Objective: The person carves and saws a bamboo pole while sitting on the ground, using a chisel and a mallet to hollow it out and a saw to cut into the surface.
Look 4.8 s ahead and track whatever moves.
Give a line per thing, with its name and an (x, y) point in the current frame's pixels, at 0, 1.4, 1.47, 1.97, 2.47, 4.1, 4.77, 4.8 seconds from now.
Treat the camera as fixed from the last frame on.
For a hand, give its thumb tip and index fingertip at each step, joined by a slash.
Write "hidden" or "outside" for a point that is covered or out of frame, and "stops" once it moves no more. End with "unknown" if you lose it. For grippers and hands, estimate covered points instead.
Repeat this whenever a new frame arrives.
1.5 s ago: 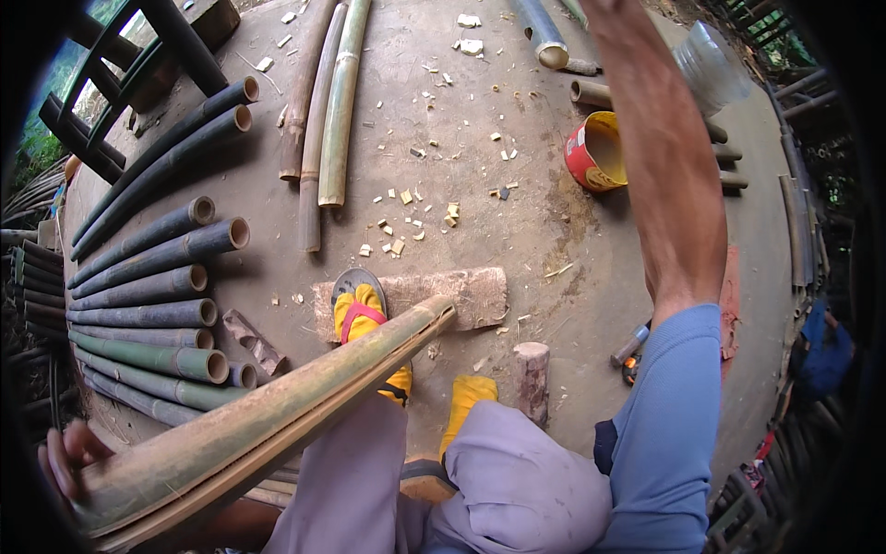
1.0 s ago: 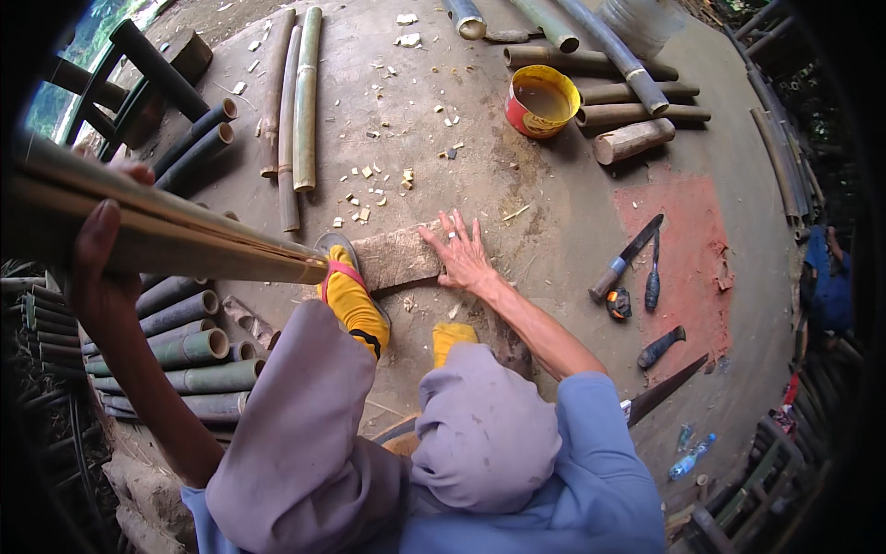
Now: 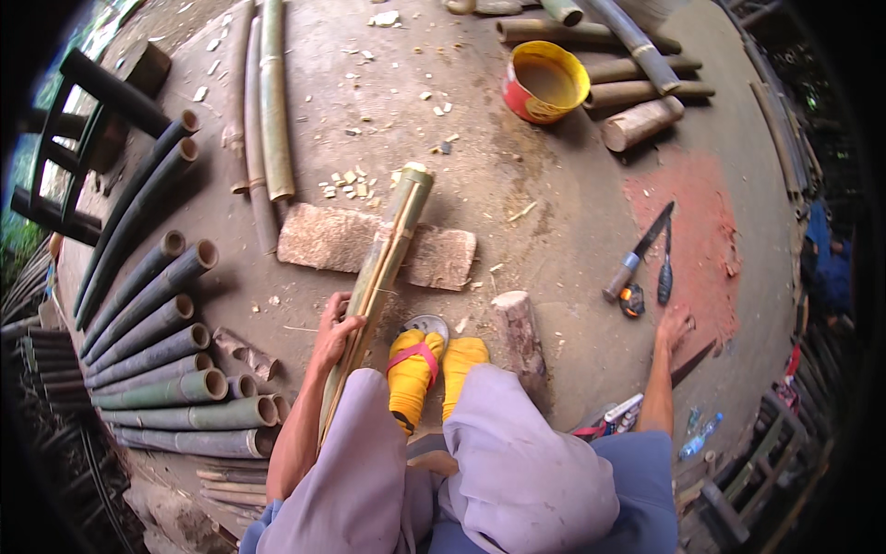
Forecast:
slotted green bamboo pole: (368, 298) (377, 276) (376, 276) (374, 269) (377, 259) (374, 278) (370, 271) (372, 270)
carving knife with black wrapped handle: (673, 334) (348, 287) (343, 286) (334, 279) (319, 270) (351, 264) (336, 326) (334, 330)
left hand: (363, 322)/(355, 299) (381, 305)/(365, 298) (381, 305)/(365, 298) (386, 301)/(369, 302) (337, 305)/(347, 294) (387, 310)/(361, 290) stops
right hand: (666, 306)/(683, 307) (387, 267)/(388, 261) (386, 263)/(387, 258) (377, 267)/(380, 262) (370, 262)/(375, 258) (412, 269)/(415, 244) (388, 250)/(396, 235) (389, 251)/(396, 237)

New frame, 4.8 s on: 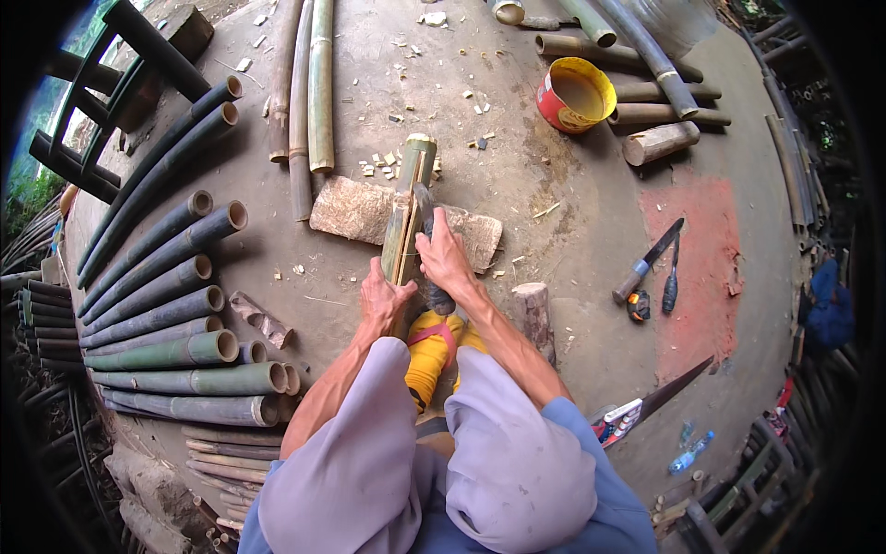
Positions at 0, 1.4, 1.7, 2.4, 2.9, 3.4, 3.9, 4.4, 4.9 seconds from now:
slotted green bamboo pole: (399, 252) (403, 258) (403, 257) (405, 257) (397, 254) (401, 256) (409, 222) (414, 221) (419, 220)
carving knife with black wrapped handle: (433, 249) (436, 252) (432, 250) (438, 250) (427, 246) (434, 246) (592, 216) (439, 341) (409, 348)
left hand: (412, 285)/(384, 269) (415, 289)/(388, 271) (416, 287)/(387, 271) (416, 290)/(387, 272) (413, 283)/(384, 268) (414, 289)/(384, 268) (417, 282)/(389, 260) (416, 296)/(393, 273) (415, 311)/(395, 297)
right hand: (421, 233)/(430, 221) (426, 245)/(440, 220) (423, 244)/(437, 224) (428, 244)/(437, 227) (417, 224)/(422, 219) (429, 232)/(435, 224) (579, 225)/(575, 189) (428, 335)/(429, 313) (399, 327)/(405, 319)

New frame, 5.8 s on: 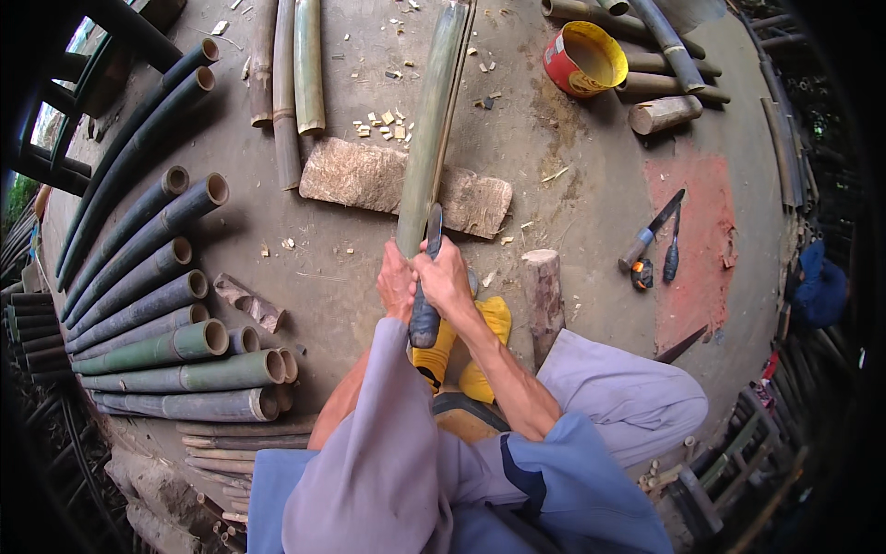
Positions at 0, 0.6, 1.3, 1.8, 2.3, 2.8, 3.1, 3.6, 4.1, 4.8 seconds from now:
slotted green bamboo pole: (421, 180) (427, 172) (422, 188) (421, 186) (419, 182) (419, 186) (419, 187) (420, 188) (417, 186) (412, 213)
carving knife with black wrapped handle: (429, 274) (443, 238) (432, 291) (431, 293) (428, 298) (440, 288) (436, 296) (428, 295) (443, 276) (454, 293)
left hand: (414, 263)/(397, 253) (423, 260)/(404, 253) (417, 265)/(396, 250) (421, 267)/(394, 252) (421, 272)/(394, 255) (424, 268)/(395, 253) (421, 273)/(394, 253) (417, 268)/(392, 253) (419, 265)/(394, 250) (414, 307)/(381, 282)
right hand: (416, 260)/(420, 249) (430, 215)/(435, 209) (417, 274)/(421, 265) (421, 277)/(427, 272) (419, 283)/(422, 283) (427, 271)/(431, 270) (425, 283)/(428, 278) (423, 278)/(425, 273) (435, 263)/(438, 252) (447, 300)/(450, 279)

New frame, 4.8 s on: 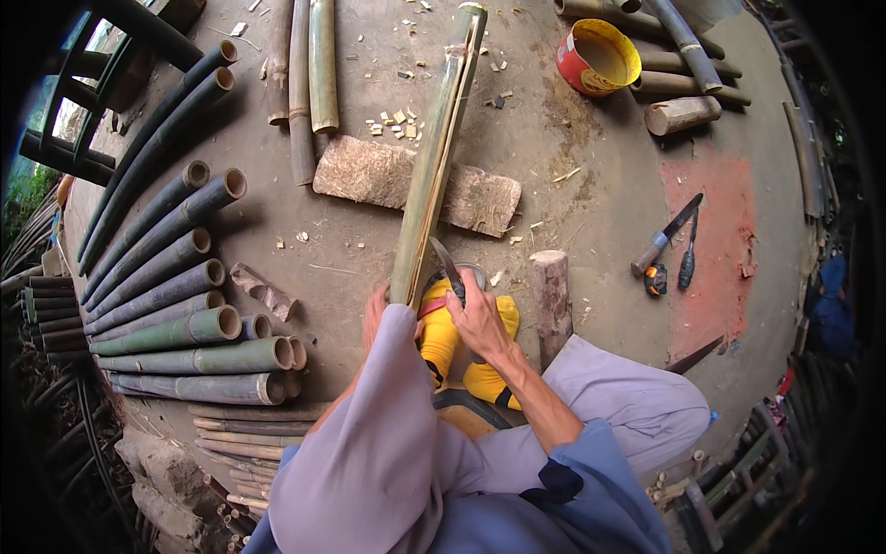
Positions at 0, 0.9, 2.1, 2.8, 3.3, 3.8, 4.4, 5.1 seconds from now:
slotted green bamboo pole: (422, 208) (432, 188) (434, 179) (440, 155) (433, 181) stops
carving knife with black wrapped handle: (458, 287) (453, 293) (440, 298) (440, 227) (426, 293) (436, 263) (438, 247) (439, 268)
left hand: (422, 300)/(390, 274) (434, 269)/(408, 250) (427, 269)/(408, 252) (425, 272)/(409, 257) (428, 268)/(404, 243) (427, 270)/(404, 257) stops
right hand: (452, 293)/(456, 272) (445, 293)/(448, 271) (427, 277)/(432, 272) (427, 205)/(435, 201) (422, 274)/(429, 267) (424, 243)/(425, 235) (438, 210)/(442, 201) (429, 251)/(434, 237)

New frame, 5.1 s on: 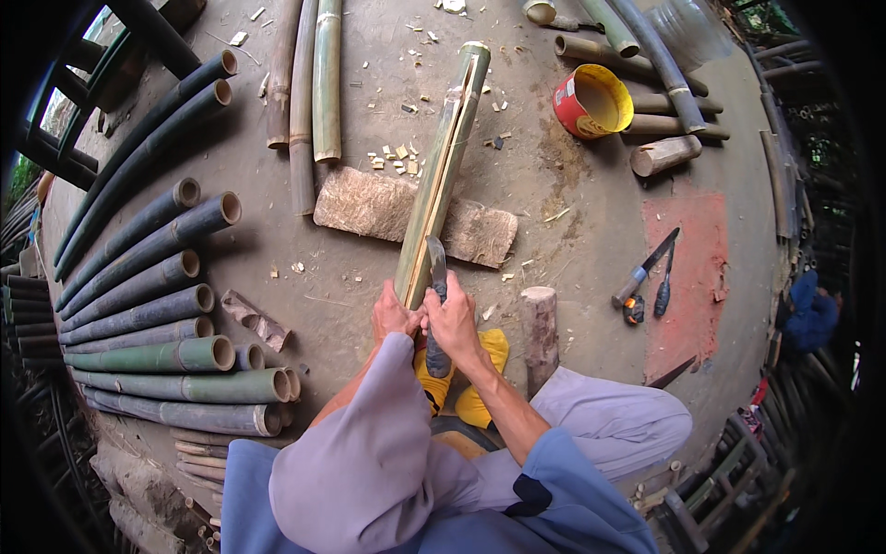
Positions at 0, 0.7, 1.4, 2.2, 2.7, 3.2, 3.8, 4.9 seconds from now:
carving knife with black wrapped handle: (438, 305) (432, 311) (454, 208) (441, 324) (434, 332) (430, 322) (436, 301) (433, 284)
left hand: (419, 300)/(397, 287) (423, 300)/(398, 287) (422, 311)/(396, 290) (428, 316)/(405, 288) (418, 322)/(398, 288) (411, 314)/(396, 290) (419, 313)/(398, 289) (418, 313)/(401, 294)
right hand: (429, 289)/(432, 274) (425, 292)/(429, 279) (454, 178)/(451, 178) (434, 313)/(438, 296) (425, 321)/(428, 309) (421, 313)/(425, 300) (429, 288)/(433, 279) (427, 268)/(435, 259)

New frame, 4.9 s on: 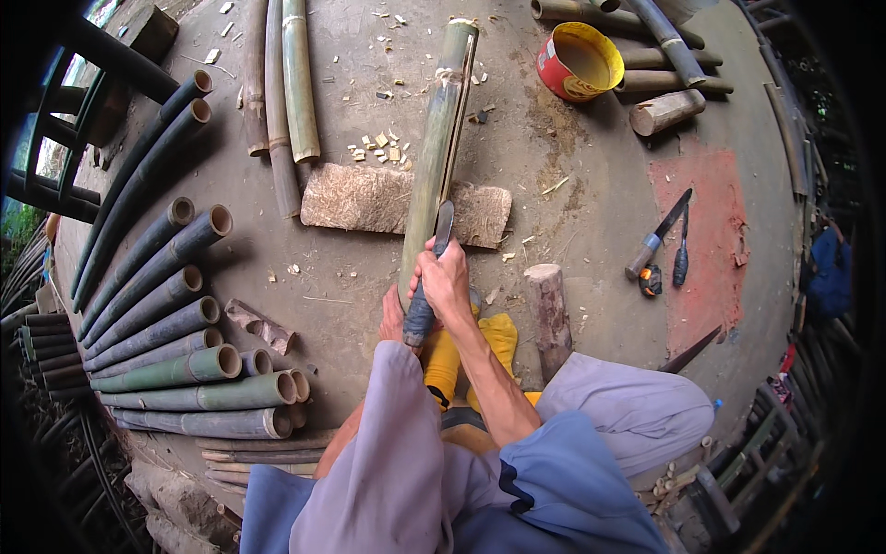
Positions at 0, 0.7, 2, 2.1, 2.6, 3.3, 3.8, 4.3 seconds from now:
slotted green bamboo pole: (426, 201) (427, 198) (373, 158) (301, 174) (345, 301) (395, 260) (407, 251) (409, 256)
carving knife with black wrapped handle: (429, 273) (448, 199) (543, 261) (545, 259) (507, 270) (475, 260) (466, 246) (467, 254)
left hand: (424, 304)/(406, 285) (433, 315)/(401, 285) (405, 234)/(388, 215) (345, 213)/(335, 195) (372, 280)/(365, 274) (418, 263)/(391, 244) (423, 265)/(396, 248) (423, 268)/(396, 252)
right hand: (422, 257)/(429, 246) (443, 179)/(444, 179) (528, 244)/(532, 228) (535, 245)/(539, 228) (500, 261)/(503, 247) (465, 247)/(469, 243) (456, 231)/(457, 220) (456, 231)/(460, 229)

